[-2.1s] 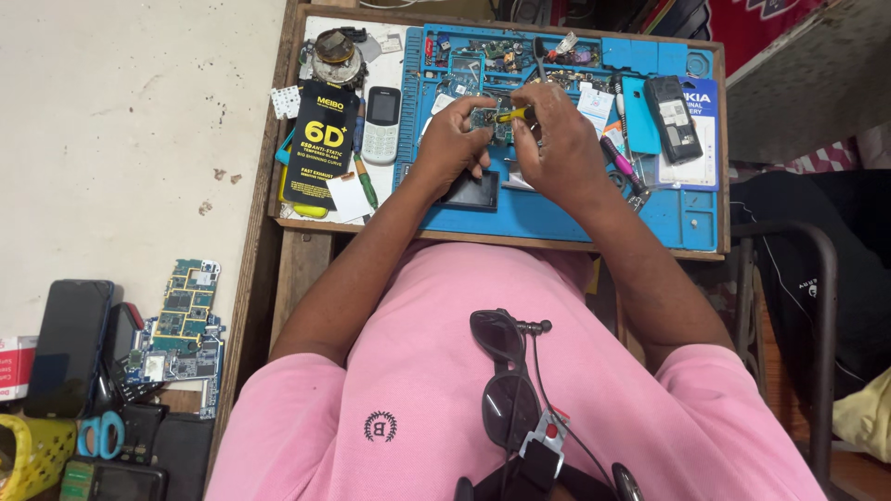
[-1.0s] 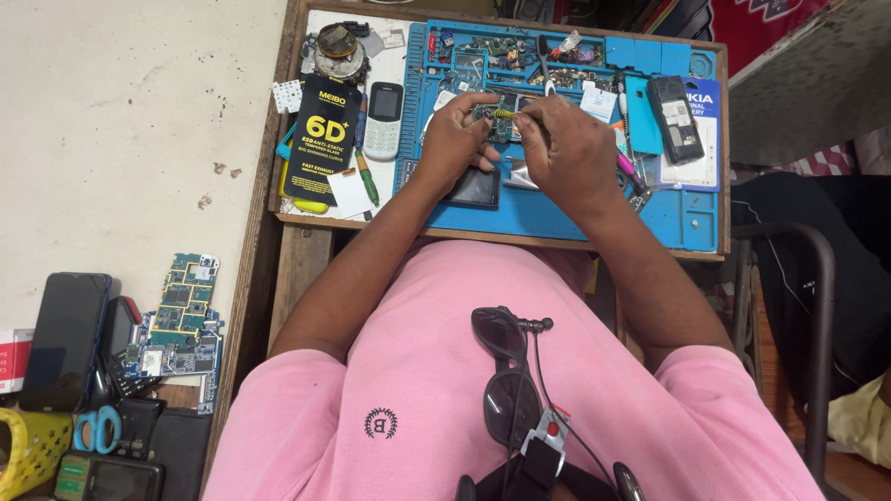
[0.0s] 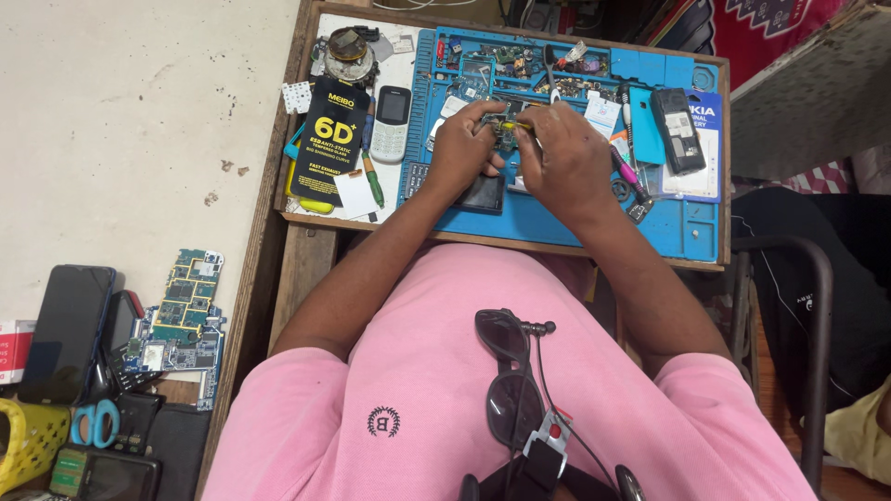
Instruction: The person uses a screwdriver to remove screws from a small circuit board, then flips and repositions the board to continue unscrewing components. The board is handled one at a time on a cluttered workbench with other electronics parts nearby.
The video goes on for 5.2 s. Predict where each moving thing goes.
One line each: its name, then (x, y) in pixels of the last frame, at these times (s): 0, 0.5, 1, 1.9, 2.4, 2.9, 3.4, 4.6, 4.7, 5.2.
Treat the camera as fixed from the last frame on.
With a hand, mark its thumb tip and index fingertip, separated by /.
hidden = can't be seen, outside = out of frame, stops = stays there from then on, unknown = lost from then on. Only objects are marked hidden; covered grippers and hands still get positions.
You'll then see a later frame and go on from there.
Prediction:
small green circuit board: (497, 129) (495, 128) (496, 128) (472, 86) hidden hidden hidden hidden hidden hidden
left hand: (493, 128)/(502, 107) (494, 125)/(501, 107) (494, 125)/(499, 104) (474, 101)/(477, 59) (482, 116)/(493, 90) (489, 125)/(494, 101) (479, 125)/(482, 109) (463, 127)/(472, 112) (470, 126)/(471, 123) (476, 127)/(476, 116)
right hand: (516, 133)/(522, 119) (532, 117)/(538, 117) (525, 121)/(534, 120) (511, 110)/(521, 101) (501, 143)/(513, 104) (498, 139)/(511, 103) (498, 142)/(506, 97) (489, 132)/(505, 107) (498, 142)/(501, 98) (499, 135)/(500, 91)

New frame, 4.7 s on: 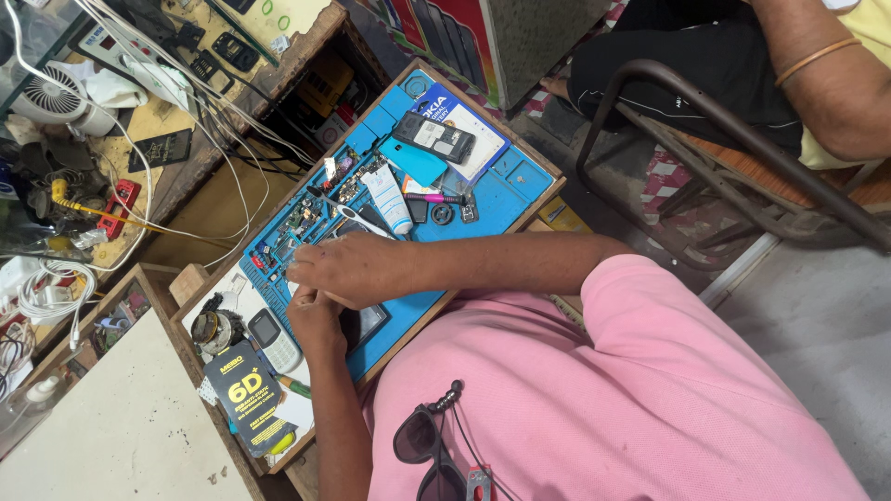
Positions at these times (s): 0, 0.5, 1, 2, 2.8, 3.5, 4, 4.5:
small green circuit board: hidden hidden hidden (305, 278) (332, 271) (337, 275) (333, 276) (332, 268)
left hand: (333, 278)/(334, 273) (335, 277)/(330, 268) (316, 270)/(297, 258) (316, 269)/(305, 248) (336, 272)/(328, 264) (343, 271)/(335, 254) (335, 271)/(329, 254) (335, 269)/(327, 252)
right hand: (328, 295)/(297, 276) (325, 290)/(292, 273) (327, 294)/(301, 280) (327, 280)/(300, 266) (342, 254)/(329, 249) (344, 265)/(327, 259) (346, 259)/(338, 258) (341, 266)/(331, 261)

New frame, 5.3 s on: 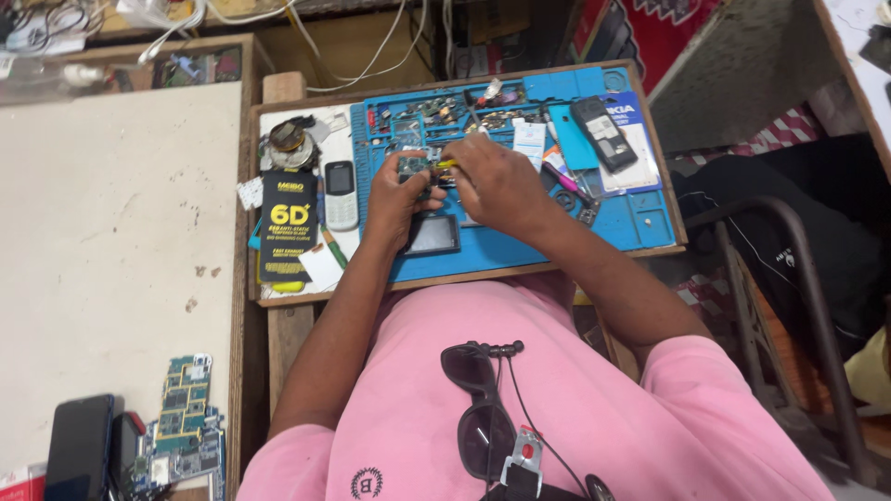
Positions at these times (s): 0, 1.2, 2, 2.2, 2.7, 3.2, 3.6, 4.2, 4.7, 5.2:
yellow and black screwdriver: (448, 163) (430, 164) (431, 169) (429, 170) (439, 158) (479, 134) (479, 138) (464, 156) (463, 158) (460, 165)
small green circuit board: (415, 171) (397, 166) (402, 171) (402, 170) (410, 168) (414, 172) (420, 176) (427, 182) stops
left hand: (427, 173)/(423, 155) (419, 170)/(413, 155) (423, 175)/(417, 160) (424, 175)/(419, 159) (429, 167)/(423, 154) (412, 164)/(418, 150) (392, 157)/(419, 152) (400, 163)/(431, 152) (405, 165)/(435, 154) (409, 163)/(438, 155)
right hand: (458, 174)/(452, 156) (429, 178)/(428, 153) (430, 184)/(433, 160) (429, 186)/(432, 158) (431, 173)/(433, 149) (464, 143)/(462, 139) (468, 141)/(468, 134) (453, 163)/(454, 151) (458, 165)/(451, 152) (452, 171)/(443, 163)

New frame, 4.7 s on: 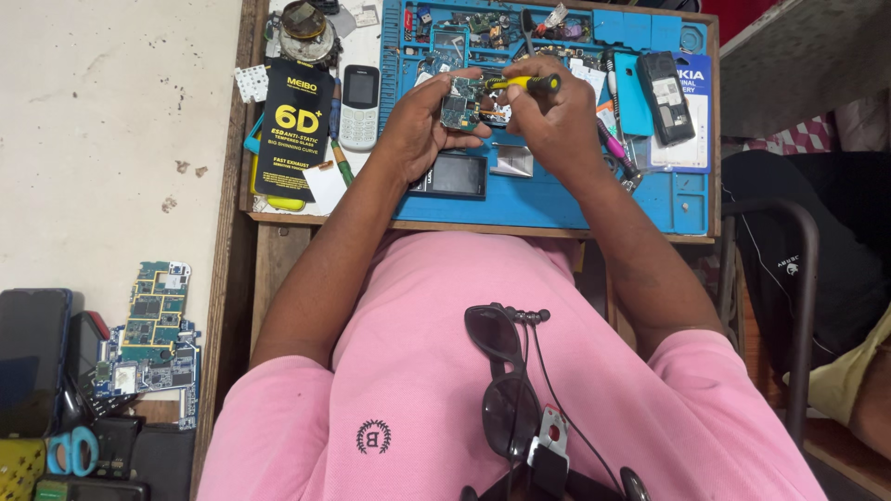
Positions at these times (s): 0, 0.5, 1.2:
right hand: (515, 91)/(509, 73) (508, 97)/(498, 84) (533, 77)/(524, 64)

